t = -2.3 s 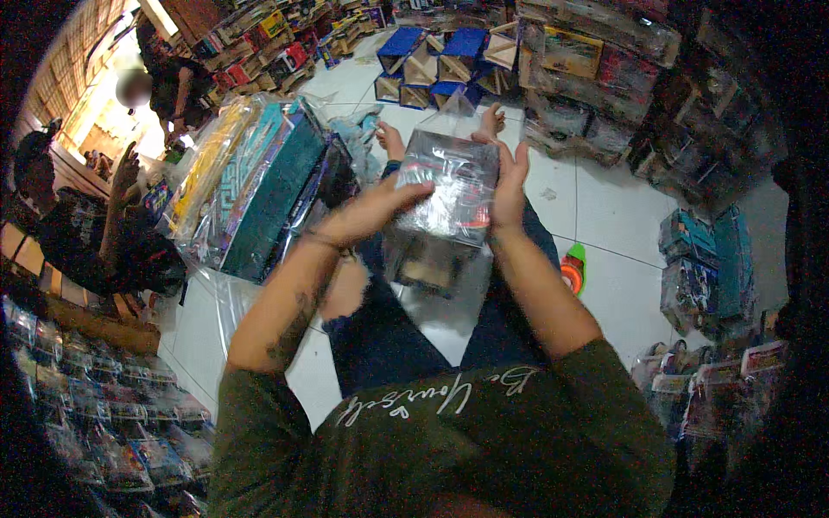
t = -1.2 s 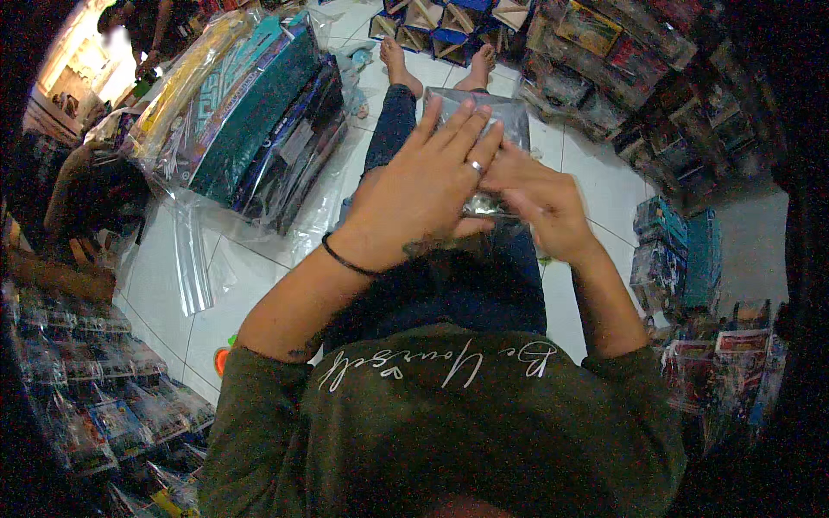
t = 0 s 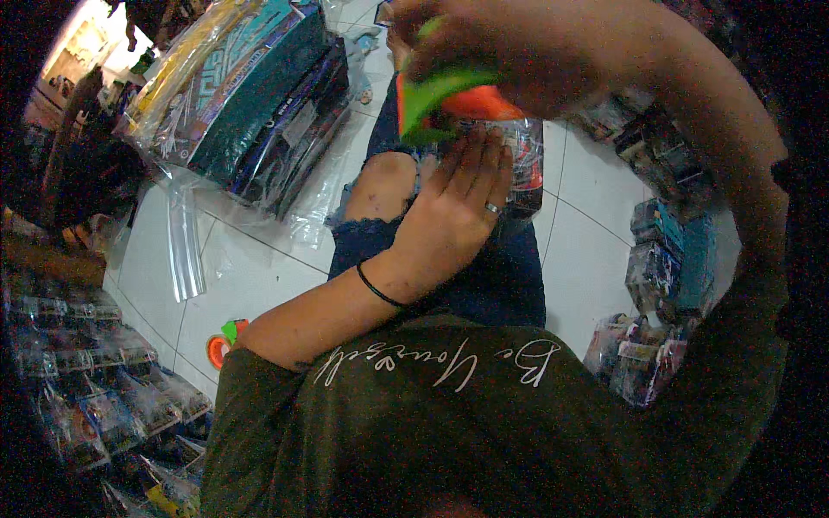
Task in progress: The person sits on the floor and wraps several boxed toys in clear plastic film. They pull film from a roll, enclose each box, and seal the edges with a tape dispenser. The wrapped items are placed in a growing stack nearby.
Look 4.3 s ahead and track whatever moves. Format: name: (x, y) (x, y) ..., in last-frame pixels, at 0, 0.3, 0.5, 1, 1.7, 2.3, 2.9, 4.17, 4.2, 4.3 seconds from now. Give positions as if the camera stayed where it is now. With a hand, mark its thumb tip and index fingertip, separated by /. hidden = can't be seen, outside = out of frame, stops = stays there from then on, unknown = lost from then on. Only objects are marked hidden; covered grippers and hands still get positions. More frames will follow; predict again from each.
dark toy truck in clear plastic: (499, 162) (491, 152) (491, 158) (492, 158) (496, 182) (407, 204) (420, 202) (469, 230) stops
green and orange tape dispenser: (456, 91) (611, 149) (611, 187) (549, 217) stops
left hand: (484, 208)/(497, 159) (486, 210)/(503, 165) (480, 216)/(497, 172) (435, 141)/(431, 110) (461, 130)/(416, 71) (485, 299)/(474, 247) (412, 148)/(417, 142) (437, 247)/(441, 228) (436, 246)/(439, 230) (436, 243)/(438, 237)
right hand: (475, 117)/(466, 87) (649, 188)/(625, 151) (635, 211)/(613, 179) (550, 220)/(568, 208) (535, 94)/(486, 95) (392, 142)/(384, 129) (511, 143)/(504, 143) (521, 249)/(532, 222) (521, 252)/(533, 220) (499, 263)/(503, 240)

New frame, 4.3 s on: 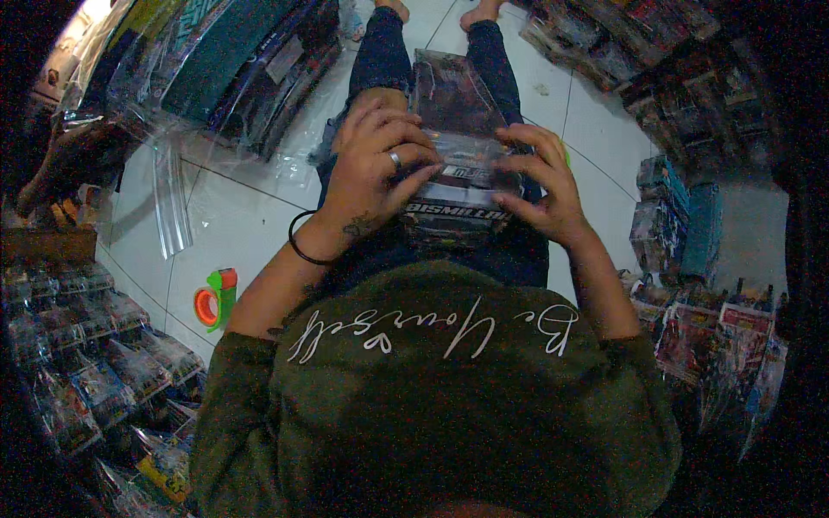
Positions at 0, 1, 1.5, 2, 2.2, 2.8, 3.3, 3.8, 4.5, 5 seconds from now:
left hand: (427, 168)/(429, 160) (490, 152)/(482, 139) (490, 158)/(476, 143) (499, 136)/(486, 134) (485, 145)/(474, 145) (478, 161)/(474, 138) (474, 164)/(472, 138) (481, 161)/(469, 154) (451, 164)/(451, 143) (466, 151)/(459, 137)
right hand: (499, 193)/(504, 166) (518, 141)/(529, 125) (504, 162)/(505, 136) (502, 151)/(508, 125) (514, 150)/(524, 120) (505, 163)/(511, 142) (503, 173)/(512, 156) (496, 174)/(505, 159) (498, 177)/(502, 161) (493, 177)/(495, 155)

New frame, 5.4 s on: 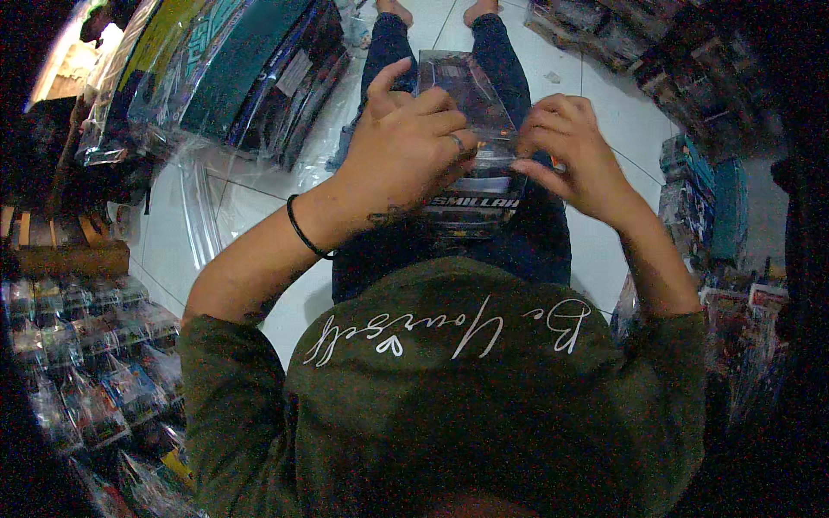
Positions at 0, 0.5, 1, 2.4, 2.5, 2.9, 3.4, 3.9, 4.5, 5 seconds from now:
dark toy truck in clear plastic: (469, 149) (456, 137) (469, 142) (455, 150) (460, 151) (467, 146) (495, 72) (489, 74) (480, 72) (490, 83)
green and orange tape dispenser: (565, 136) (565, 136) (565, 136) (565, 136) (565, 136) (565, 136) (574, 153) (594, 35) (571, 88) (585, 190)
left hand: (462, 162)/(464, 147) (442, 162)/(436, 131) (480, 167)/(476, 146) (419, 156)/(413, 132) (431, 163)/(441, 128) (441, 223)/(469, 161) (536, 139)/(536, 82) (538, 143)/(537, 89) (532, 135)/(529, 105) (521, 140)/(540, 108)
right hand: (515, 172)/(521, 149) (498, 171)/(496, 153) (502, 169)/(504, 152) (491, 165)/(495, 155) (491, 168)/(495, 159) (540, 117)/(518, 99) (558, 161)/(582, 140) (633, 77)/(629, 33) (608, 128)/(596, 77) (602, 237)/(606, 178)

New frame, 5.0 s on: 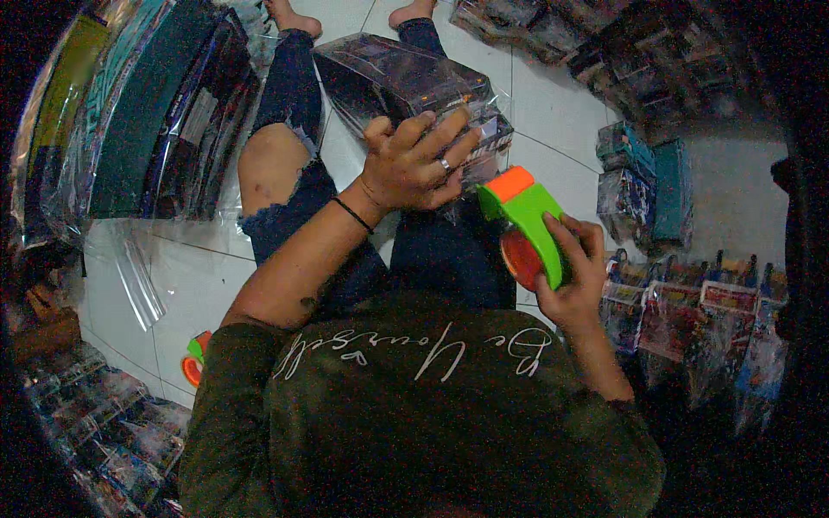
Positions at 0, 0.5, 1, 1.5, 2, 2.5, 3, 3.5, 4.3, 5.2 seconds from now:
dark toy truck in clear plastic: (414, 110) (410, 104) (420, 103) (463, 60) (360, 65) (368, 51) (349, 64) outside (657, 152) (672, 192)
green and orange tape dispenser: (525, 227) (547, 177) (513, 207) stops
left hand: (451, 170)/(472, 137) (441, 179)/(464, 162) (366, 141)/(419, 65) (315, 90)/(327, 44) (264, 111)/(275, 106) (275, 95)/(291, 85) (248, 94)/(265, 75) outside (297, 130)/(261, 93) (251, 223)/(199, 204)
right hand: (544, 269)/(548, 212) (561, 188)/(563, 163) (469, 167)/(470, 141) (546, 44)/(492, 34) (420, 123)/(418, 103) (408, 137)/(407, 96) (411, 130)/(457, 58) (505, 145)/(541, 6) (645, 173)/(665, 147) (351, 137)/(330, 104)

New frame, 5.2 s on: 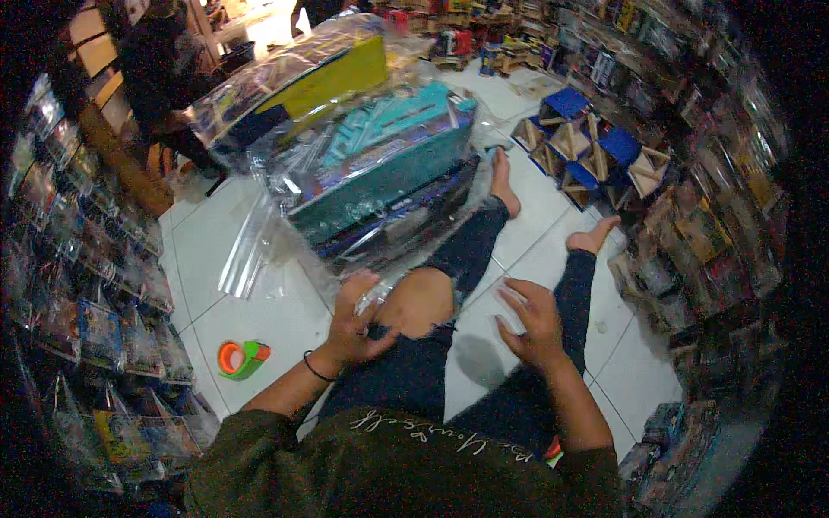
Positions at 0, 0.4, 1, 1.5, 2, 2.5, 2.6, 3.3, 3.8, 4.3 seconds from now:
teal wooden toy bus in clear plastic: (378, 162) (378, 162) (386, 202) (581, 303) (561, 346) (506, 354) (505, 345) (513, 342) (502, 347) (506, 345)
left hand: (392, 325)/(379, 290) (255, 185)/(252, 157) (392, 166)/(432, 138) (673, 328)/(695, 193) (345, 327)/(353, 319) (481, 283)/(517, 246) (507, 321)/(538, 304) (550, 291)/(561, 274) (523, 263)/(526, 249) (397, 254)/(412, 201)
right hand: (499, 323)/(504, 293) (316, 301)/(308, 278) (370, 412)/(363, 367) (766, 146)/(746, 178) (767, 304)/(760, 333) (661, 401)/(646, 359) (600, 404)/(621, 342) (598, 410)/(624, 344) (596, 409)/(615, 346) (686, 359)/(670, 363)

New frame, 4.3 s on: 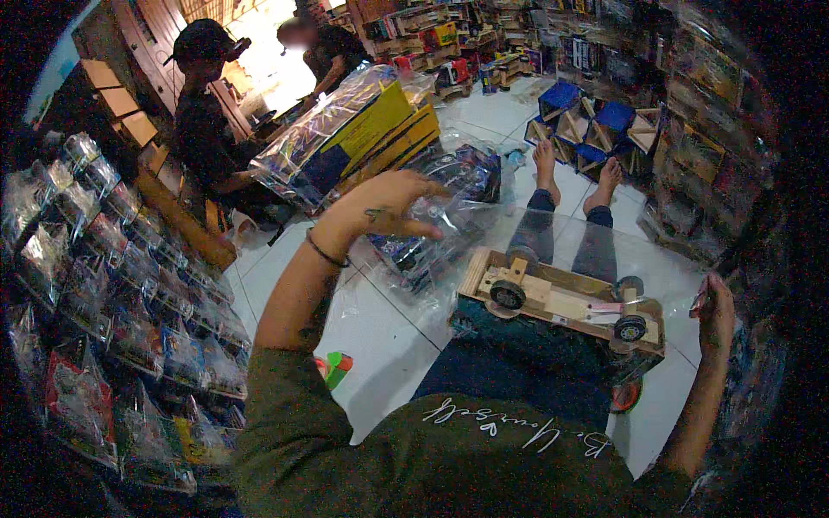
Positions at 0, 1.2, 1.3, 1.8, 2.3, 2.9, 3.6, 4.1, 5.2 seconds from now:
teal wooden toy bus in clear plastic: (557, 311) (609, 251) (612, 263) (527, 246) (496, 258) (565, 262) (577, 258) (568, 258) (550, 247)
left hand: (450, 229)/(453, 192) (609, 223)/(595, 166) (613, 225)/(610, 201) (450, 185)/(472, 199) (400, 215)/(432, 214) (477, 237)/(485, 231) (523, 255)/(521, 235) (584, 326)/(587, 261) (594, 299)/(584, 240)
right hand: (713, 269)/(701, 280) (531, 139)/(552, 135) (519, 172)/(550, 172) (603, 210)/(593, 178) (528, 281)/(550, 268) (627, 241)/(634, 230) (594, 196)/(585, 178) (582, 217)/(585, 211) (589, 259)/(576, 231)

